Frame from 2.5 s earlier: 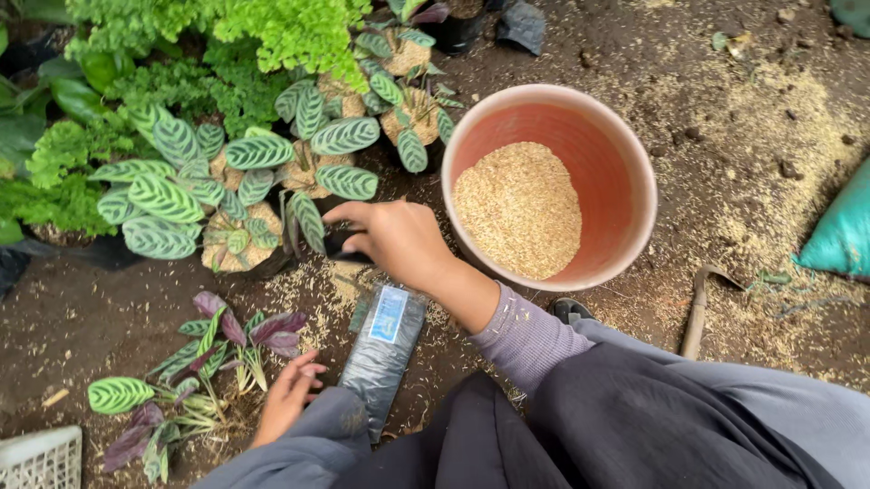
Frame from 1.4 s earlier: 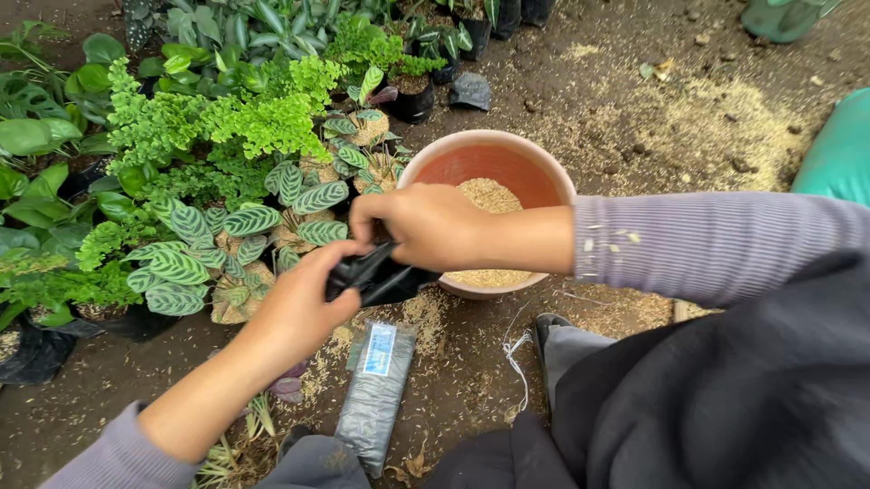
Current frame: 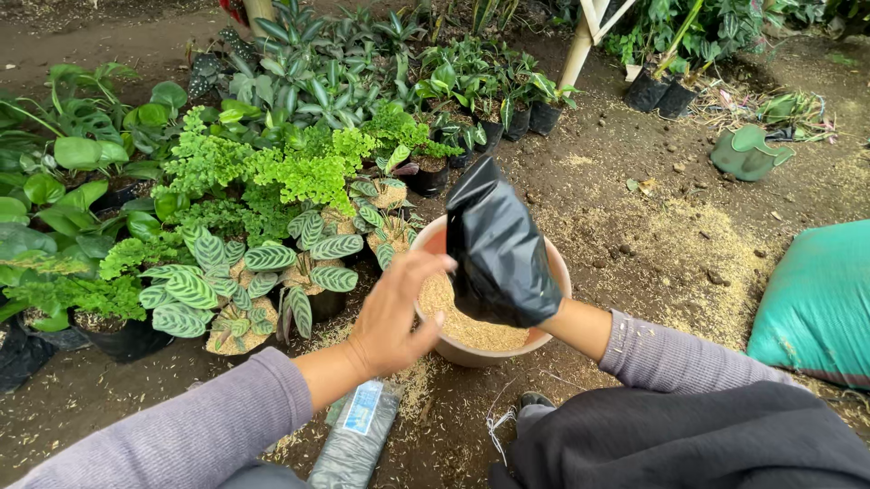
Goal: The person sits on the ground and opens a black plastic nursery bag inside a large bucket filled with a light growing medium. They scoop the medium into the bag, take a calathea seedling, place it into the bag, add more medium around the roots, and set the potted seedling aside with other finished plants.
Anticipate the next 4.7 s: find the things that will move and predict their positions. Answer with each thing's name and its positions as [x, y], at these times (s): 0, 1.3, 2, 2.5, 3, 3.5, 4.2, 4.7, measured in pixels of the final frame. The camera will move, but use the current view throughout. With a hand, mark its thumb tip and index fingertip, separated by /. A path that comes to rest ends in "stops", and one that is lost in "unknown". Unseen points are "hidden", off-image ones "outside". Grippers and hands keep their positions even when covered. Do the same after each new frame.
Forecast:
black plastic nursery bag: [498, 251] [424, 276] [457, 336] [429, 297] [438, 276] [465, 313] [460, 264] [474, 278]
left hand: [436, 312]/[448, 257] [350, 262]/[358, 226] [424, 285]/[441, 232] [364, 257]/[384, 211] [365, 267]/[367, 220] [444, 314]/[418, 255] [462, 354]/[477, 335] [391, 248]/[400, 214]
right hand: [481, 244]/[471, 220] [455, 332]/[452, 323] [452, 283]/[462, 257] [479, 248]/[482, 236] [482, 262]/[479, 248] [468, 273]/[462, 258] [465, 297]/[454, 265] [465, 301]/[447, 262]

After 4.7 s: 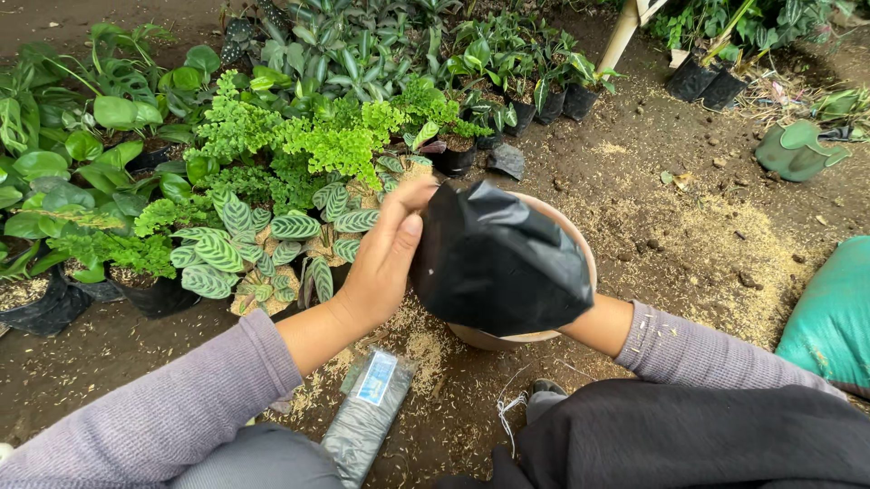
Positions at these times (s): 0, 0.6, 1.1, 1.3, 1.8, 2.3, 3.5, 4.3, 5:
black plastic nursery bag: [500, 261] [499, 274] [443, 237] [431, 199] [457, 260] [413, 262] [504, 285] [511, 299] [499, 288]
left hand: [419, 224]/[430, 190] [429, 249]/[434, 204] [376, 226]/[372, 180] [373, 215]/[363, 165] [435, 279]/[450, 211] [350, 214]/[363, 180] [432, 254]/[448, 216] [435, 265]/[445, 217] [436, 269]/[439, 250]
right hand: [488, 284]/[472, 243] [470, 304]/[448, 260] [474, 314]/[464, 339] [539, 236]/[512, 199] [470, 267]/[477, 239] [512, 231]/[514, 223] [493, 282]/[470, 245] [508, 281]/[481, 250] [475, 283]/[454, 262]

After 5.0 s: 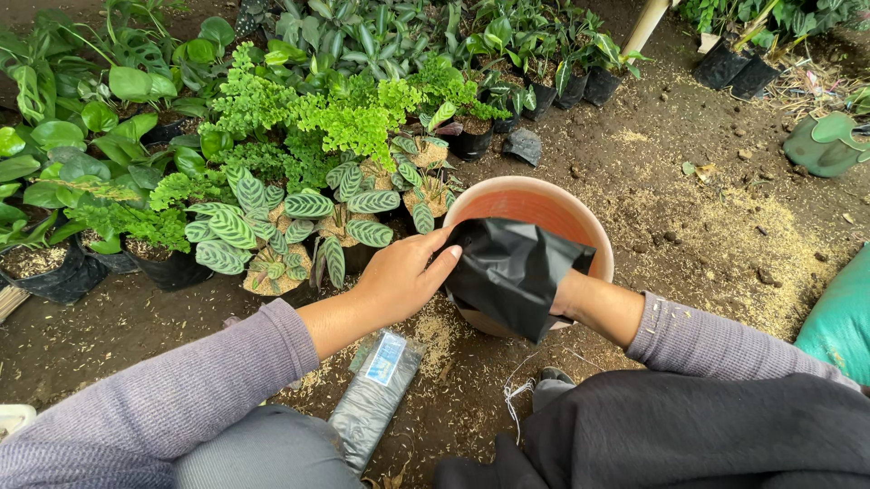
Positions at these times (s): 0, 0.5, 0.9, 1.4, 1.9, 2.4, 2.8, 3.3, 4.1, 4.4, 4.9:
black plastic nursery bag: [514, 274] [488, 258] [483, 259] [532, 199] [492, 231] [495, 254] [494, 253] [507, 254] [511, 272] [514, 271] [515, 266]
left hand: [451, 253]/[454, 234] [463, 314]/[495, 311] [431, 275]/[436, 272] [502, 216]/[513, 198] [487, 276]/[498, 264] [485, 270]/[484, 265] [464, 253]/[476, 235] [494, 255]/[501, 229] [493, 265]/[497, 233] [489, 268]/[494, 236] [525, 279]/[512, 255]
right hand: [489, 268]/[469, 246] [486, 257]/[475, 259] [515, 262]/[498, 262] [501, 296]/[496, 271] [497, 335]/[481, 304] [541, 294]/[523, 285] [545, 284]/[524, 270] [530, 255]/[512, 242] [512, 293]/[500, 294] [511, 292]/[499, 290] [524, 277]/[526, 281]

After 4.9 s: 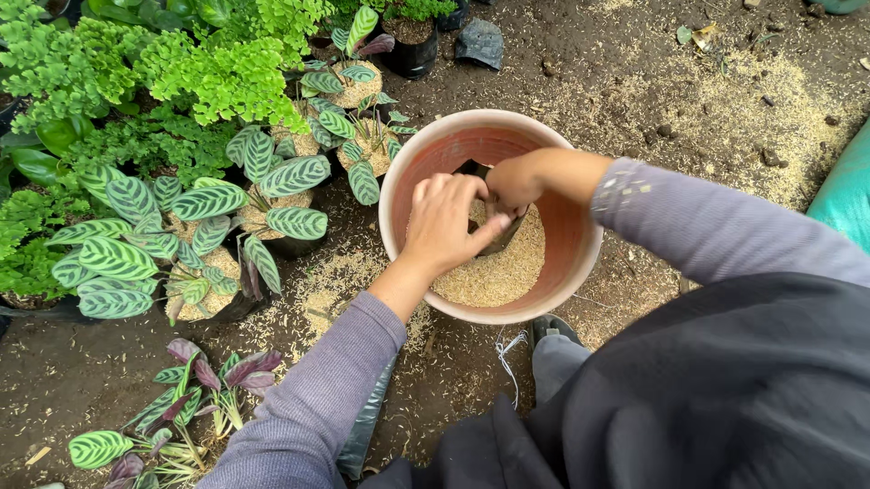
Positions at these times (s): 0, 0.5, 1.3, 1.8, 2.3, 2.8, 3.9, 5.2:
black plastic nursery bag: [487, 211] [473, 183] [482, 189] [474, 191] [477, 198] [478, 223] [486, 225] [460, 124]
left hand: [499, 230]/[480, 201] [482, 210]/[474, 203] [495, 225]/[492, 211] [487, 230]/[481, 210] [494, 242]/[484, 232] [496, 250]/[485, 244] [476, 236]/[475, 224] [466, 211]/[428, 169]
right hand: [500, 218]/[503, 220] [522, 277]/[477, 255] [495, 300]/[478, 255] [510, 273]/[495, 257] [472, 207]/[454, 186] [497, 246]/[486, 238] [521, 252]/[518, 247] [505, 234]/[522, 163]

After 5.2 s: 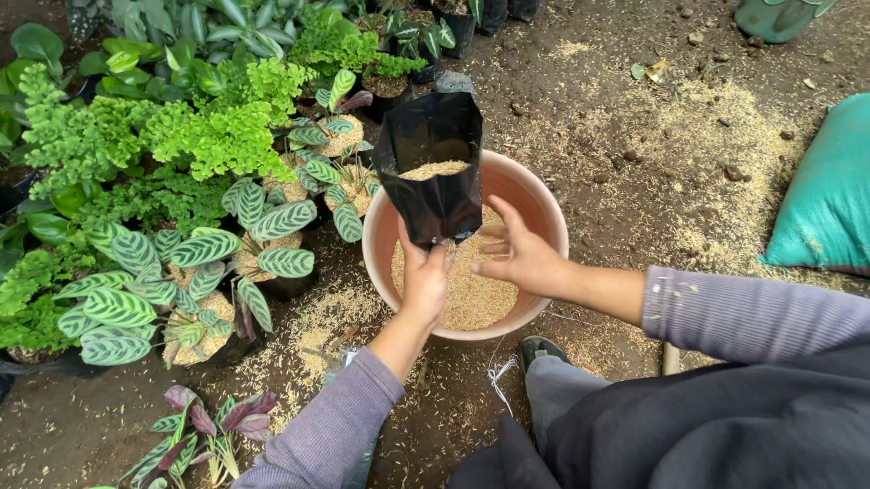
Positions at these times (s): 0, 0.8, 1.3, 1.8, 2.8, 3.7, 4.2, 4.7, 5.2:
black plastic nursery bag: [432, 166] [474, 187] [465, 238] [472, 238] [472, 238] [465, 232] [470, 241] stops
left hand: [445, 244]/[408, 208] [450, 250]/[431, 205] [425, 265]/[403, 238] [406, 224]/[418, 207] [429, 230]/[444, 208] [439, 259]/[454, 249] [440, 262]/[450, 261] [440, 260]/[448, 264] [433, 257]/[448, 254]
right hand: [481, 263]/[491, 196] [531, 188]/[501, 176] [500, 202]/[502, 199] [435, 313]/[423, 298] [458, 341]/[426, 304] [484, 281]/[461, 278] [472, 225]/[461, 216] [475, 331]/[471, 312] [452, 349]/[448, 307]

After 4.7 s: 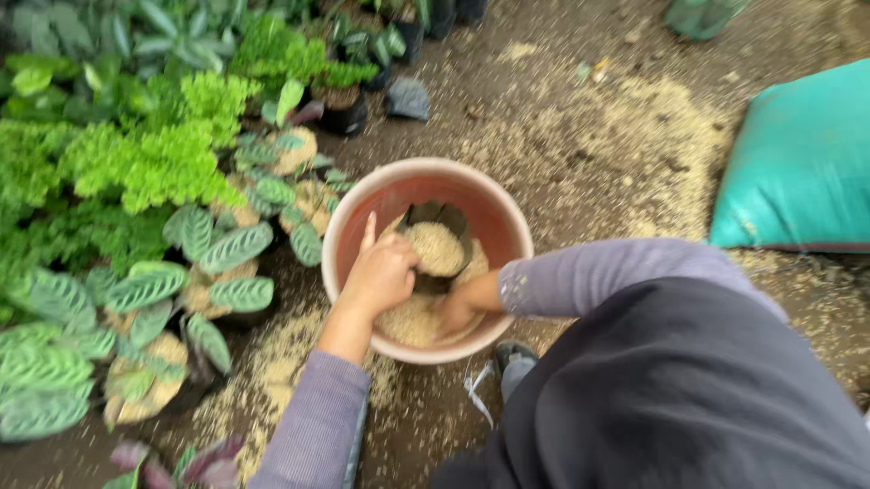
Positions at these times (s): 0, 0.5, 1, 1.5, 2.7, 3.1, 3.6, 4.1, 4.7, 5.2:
black plastic nursery bag: [436, 247] [432, 249] [438, 246] [433, 250] [439, 245] [436, 244] [433, 237] [439, 246] [439, 233] [403, 260]
left hand: [406, 272]/[415, 275] [398, 269]/[413, 265] [402, 267]/[421, 268] [401, 263]/[421, 271] [402, 257]/[415, 266] [396, 259]/[413, 263] [400, 259]/[412, 266] [401, 261]/[414, 269] [364, 239]/[379, 220] outside
right hand: [448, 340]/[441, 320] [426, 361]/[418, 317] [444, 336]/[434, 321] [435, 235]/[424, 229] [428, 350]/[432, 341] [455, 354]/[432, 330] [456, 294]/[430, 294] [432, 226]/[424, 214] [483, 266]/[481, 272] [425, 265]/[403, 257]

